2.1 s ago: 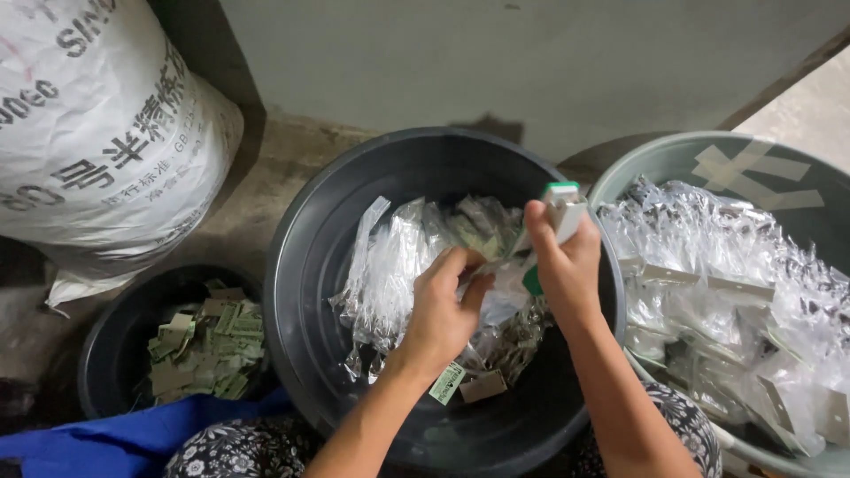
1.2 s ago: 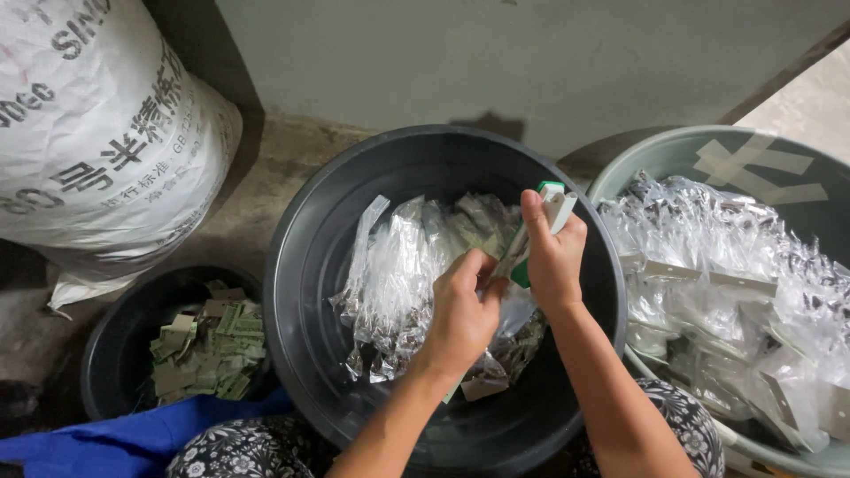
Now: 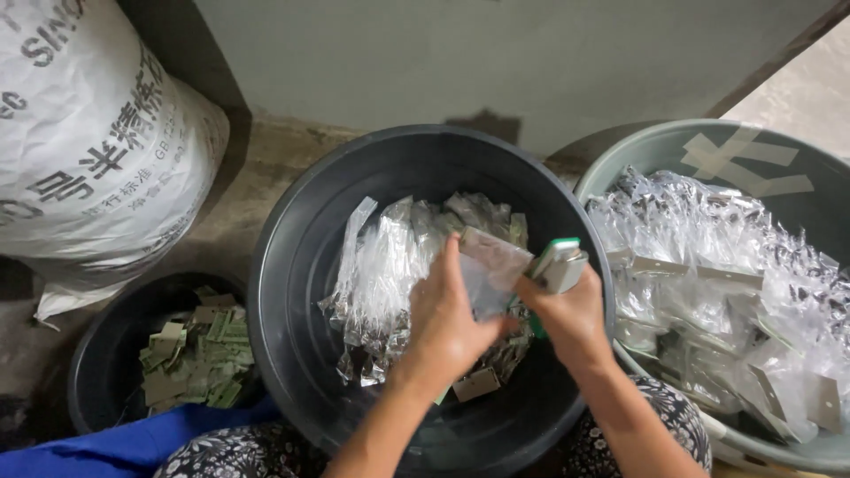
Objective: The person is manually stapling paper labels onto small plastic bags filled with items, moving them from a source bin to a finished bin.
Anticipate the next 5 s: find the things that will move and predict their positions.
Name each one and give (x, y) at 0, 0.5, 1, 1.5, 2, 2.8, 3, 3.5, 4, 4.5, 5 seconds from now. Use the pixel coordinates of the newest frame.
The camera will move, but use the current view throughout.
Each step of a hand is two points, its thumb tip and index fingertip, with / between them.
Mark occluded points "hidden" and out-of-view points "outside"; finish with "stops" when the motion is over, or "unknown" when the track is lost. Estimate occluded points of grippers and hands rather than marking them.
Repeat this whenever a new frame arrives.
green and white stapler: (555, 270) (546, 274) (545, 267) (547, 271) (640, 248) (818, 352) (837, 330) (515, 289) (553, 237) (554, 232) (530, 231)
labeled bundle of clear bags: (489, 272) (475, 278) (467, 315) (493, 316) (555, 302) (793, 364) (787, 350) hidden hidden hidden hidden
green printed paper label: (442, 381) (442, 381) (442, 381) (442, 381) (442, 381) (451, 361) (453, 357) (484, 293) (497, 252) (488, 233) (438, 235)
bunch of clear filled bags: hidden hidden hidden hidden hidden hidden hidden hidden (380, 233) (410, 219) (450, 269)
left hand: (502, 309)/(459, 236) (452, 273)/(447, 261) (487, 291)/(469, 255) (483, 300)/(499, 261) (502, 347)/(500, 319) (450, 369)/(450, 369) (448, 346)/(454, 345) (481, 319)/(481, 291) (395, 239)/(377, 248) (399, 220)/(399, 228) (456, 263)/(422, 247)
right hand: (512, 283)/(535, 267) (514, 283)/(528, 264) (512, 279)/(525, 272) (509, 296)/(526, 278) (622, 258)/(635, 236) (816, 365)/(831, 350) (824, 348)/(845, 336) (493, 320)/(503, 281) (526, 257)/(532, 232) (519, 245)/(533, 227) (471, 247)/(498, 233)

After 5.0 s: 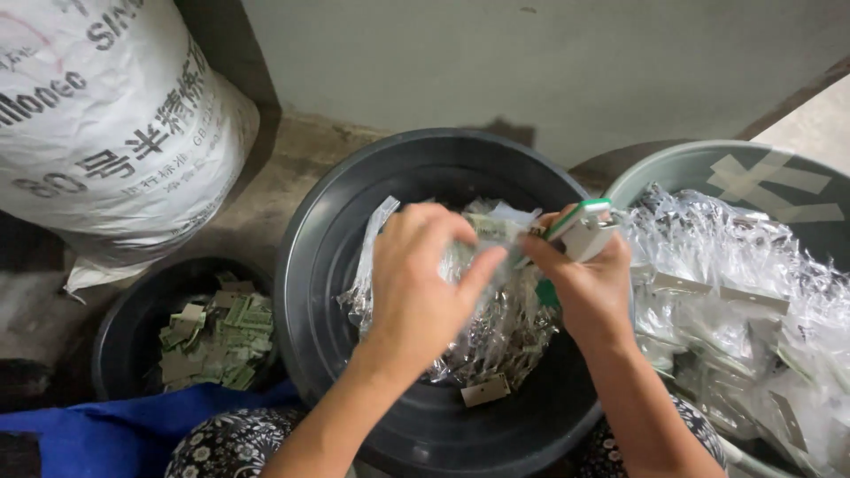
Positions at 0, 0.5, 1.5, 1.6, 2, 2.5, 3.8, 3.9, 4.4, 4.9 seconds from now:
green and white stapler: (576, 235) (584, 263) (585, 249) (599, 246) (594, 239) (570, 234) (584, 229) (538, 219) (566, 250) (600, 240)
green printed paper label: (494, 231) (515, 250) (524, 249) (530, 235) (528, 233) (511, 232) (497, 263) (495, 268) (506, 240) (533, 217)
bunch of clear filled bags: (498, 266) (500, 296) (499, 290) (515, 267) (517, 264) (516, 266) (500, 294) (504, 299) (493, 280) (517, 247)
narrow clear filled bag: (372, 239) (372, 239) (372, 239) (372, 239) (379, 220) (412, 181) hidden hidden hidden hidden
left hand: (511, 258)/(479, 241) (506, 269)/(518, 263) (500, 245)/(497, 228) (432, 205)/(433, 196) (373, 238)/(368, 233) (404, 191)/(399, 195) (500, 272)/(495, 269) (504, 283)/(502, 281) (490, 252)/(491, 234) (382, 247)/(379, 250)
right hand: (515, 247)/(544, 235) (567, 248)/(579, 235) (550, 262)/(555, 244) (560, 259)/(567, 240) (562, 250)/(565, 234) (528, 251)/(542, 235) (556, 200)/(550, 215) (520, 204)/(521, 227) (541, 266)/(544, 242) (568, 251)/(575, 232)

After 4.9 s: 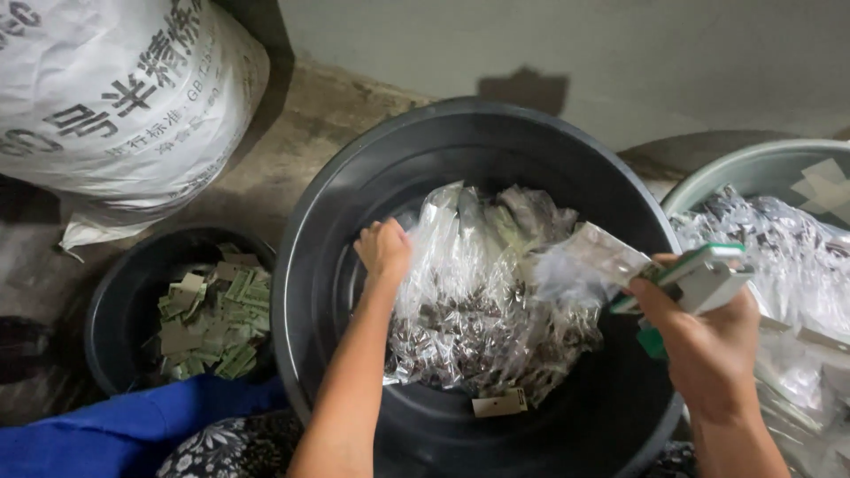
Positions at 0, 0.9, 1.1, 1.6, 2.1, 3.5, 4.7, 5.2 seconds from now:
green and white stapler: (691, 285) (630, 283) (640, 323) (706, 337) (641, 270) (638, 323) (648, 352) (677, 339)
green printed paper label: (608, 254) (523, 273) (525, 317) (544, 322) (545, 328) (557, 291) (566, 350) (601, 344)
bunch of clear filled bags: (574, 276) (526, 294) (533, 342) (514, 380) (536, 367) (531, 318) (560, 384) (558, 375)
left hand: (404, 238)/(401, 241) (544, 359)/(501, 315) (557, 363)/(565, 321) (553, 340)/(552, 326) (566, 348)/(546, 319) (588, 364)/(528, 288) (587, 393)/(591, 280) (589, 364)/(609, 338)
right hand: (643, 293)/(655, 268) (555, 297)/(590, 272) (558, 333)/(598, 313) (626, 311)/(651, 313) (608, 232)/(606, 274) (572, 328)/(602, 314) (591, 347)/(610, 336) (634, 359)/(671, 323)

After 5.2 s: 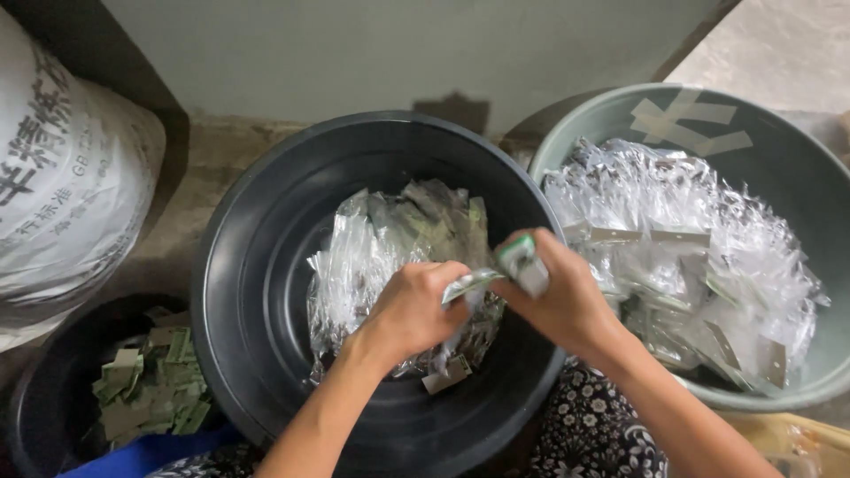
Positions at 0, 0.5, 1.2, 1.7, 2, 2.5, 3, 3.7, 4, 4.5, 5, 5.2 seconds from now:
green and white stapler: (522, 263) (628, 150) (630, 213) (495, 253) (499, 258) (523, 234) (475, 247) (478, 265) (488, 263) (514, 240) (474, 224) (478, 236)
green printed paper label: (470, 284) (572, 171) hidden hidden hidden hidden hidden hidden hidden hidden hidden hidden
bunch of clear filled bags: (458, 325) (540, 237) (588, 191) stops
brown-backed green paper label: (446, 374) (446, 374) (443, 345) (443, 252) (426, 264) (468, 235) (419, 244) (362, 264) (404, 294) (392, 290) (401, 281) (402, 252)
bunch of clear filled bags: hidden hidden hidden hidden hidden (320, 265) (356, 198) (378, 288) (403, 325) (400, 333) (406, 334) (395, 307)
left hand: (464, 303)/(474, 278) (437, 351)/(442, 334) (440, 347)/(437, 351) (410, 263)/(412, 265) (403, 267)/(405, 267) (340, 272)/(335, 277) (352, 216)/(344, 226) (381, 295)/(336, 223) (388, 316)/(393, 310) (403, 296)/(395, 281) (419, 291)/(406, 282) (403, 271)/(392, 253)
right hand: (498, 289)/(514, 252) (610, 165)/(621, 150) (636, 223)/(644, 213) (472, 259)/(468, 251) (486, 242)/(474, 247) (497, 243)/(504, 227) (450, 260)/(463, 236) (414, 287)/(440, 265) (427, 299)/(454, 271) (502, 212)/(505, 202) (448, 213)/(454, 228) (432, 261)/(447, 229)

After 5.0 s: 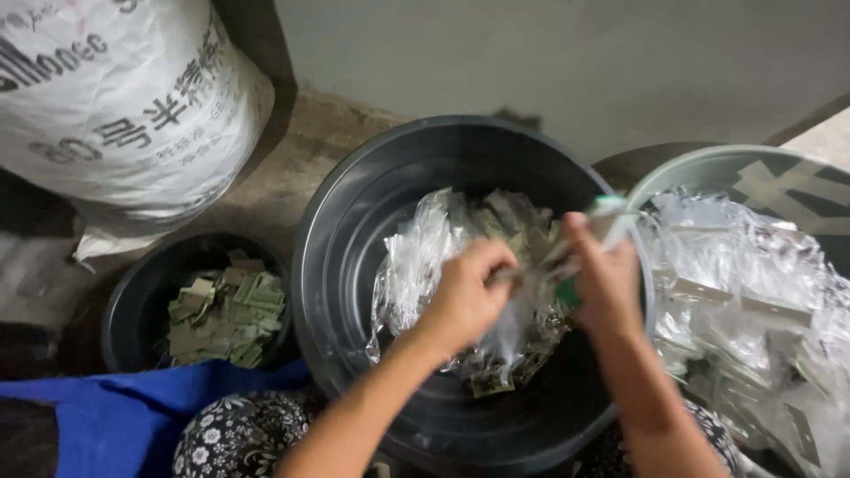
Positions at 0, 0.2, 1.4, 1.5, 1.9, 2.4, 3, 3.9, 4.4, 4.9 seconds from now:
green and white stapler: (595, 236) (599, 249) (555, 235) (577, 227) (636, 251) (635, 249) (598, 247) (592, 253) (592, 250) (610, 271)
brown-backed green paper label: (511, 275) (522, 247) (509, 230) (508, 226) (545, 257) (531, 270) (528, 232) (525, 246) (514, 239) (503, 260)
bunch of clear filled bags: (505, 325) (502, 297) (495, 260) (497, 262) (524, 308) (514, 314) (500, 282) (512, 274) (509, 300) (513, 299)
left hand: (525, 288)/(515, 276) (522, 265)/(518, 245) (490, 245)/(466, 241) (506, 269)/(472, 245) (532, 280)/(550, 273) (518, 276)/(511, 274) (507, 245)/(505, 226) (447, 220)/(437, 213) (523, 282)/(499, 241) (544, 277)/(544, 229)
right hand: (573, 221)/(571, 237) (546, 262)/(565, 235) (517, 243)/(547, 228) (526, 238)/(557, 219) (561, 276)/(584, 256) (596, 223)/(595, 226) (550, 258)/(569, 237) (542, 270)/(568, 247) (528, 262)/(553, 242) (539, 284)/(576, 274)

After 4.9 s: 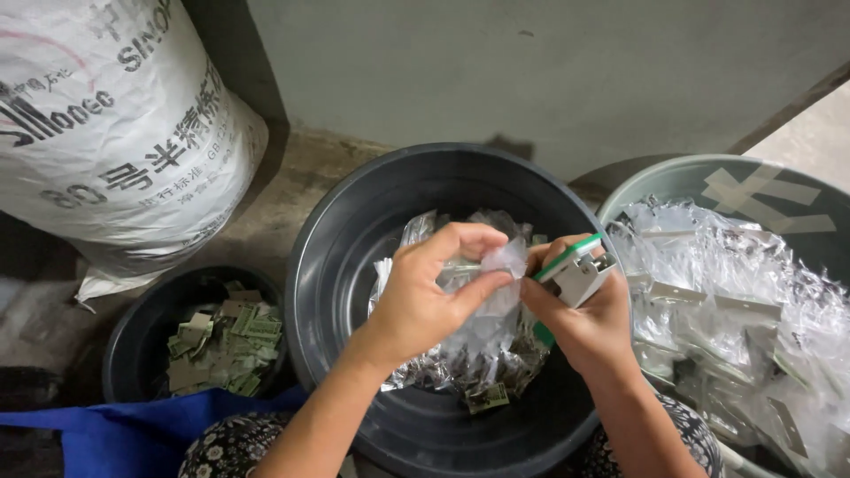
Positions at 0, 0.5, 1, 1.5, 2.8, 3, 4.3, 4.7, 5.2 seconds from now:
green and white stapler: (574, 272) (559, 274) (594, 255) (571, 218) (525, 242) (547, 252) (516, 307) (558, 287) (575, 293)
brown-backed green paper label: (478, 268) (491, 275) (479, 272) (489, 263) (491, 287) (490, 282) (488, 277) (510, 288) (519, 288)
bunch of clear filled bags: (489, 303) (487, 307) (474, 331) (488, 314) (496, 332) (490, 330) (492, 317) (473, 327) (515, 324)
left hand: (512, 280)/(508, 238) (503, 280)/(510, 266) (491, 283)/(490, 264) (485, 275)/(494, 269) (505, 298)/(495, 293) (500, 292)/(490, 289) (505, 296)/(455, 234) (475, 283)/(478, 233) (509, 296)/(512, 294)
right hand: (514, 288)/(545, 277) (506, 291)/(536, 281) (551, 238)/(556, 241) (582, 184)/(548, 203) (502, 218)/(513, 249) (546, 220)/(536, 239) (509, 304)/(519, 285) (521, 309)/(538, 289) (531, 305)/(550, 293)

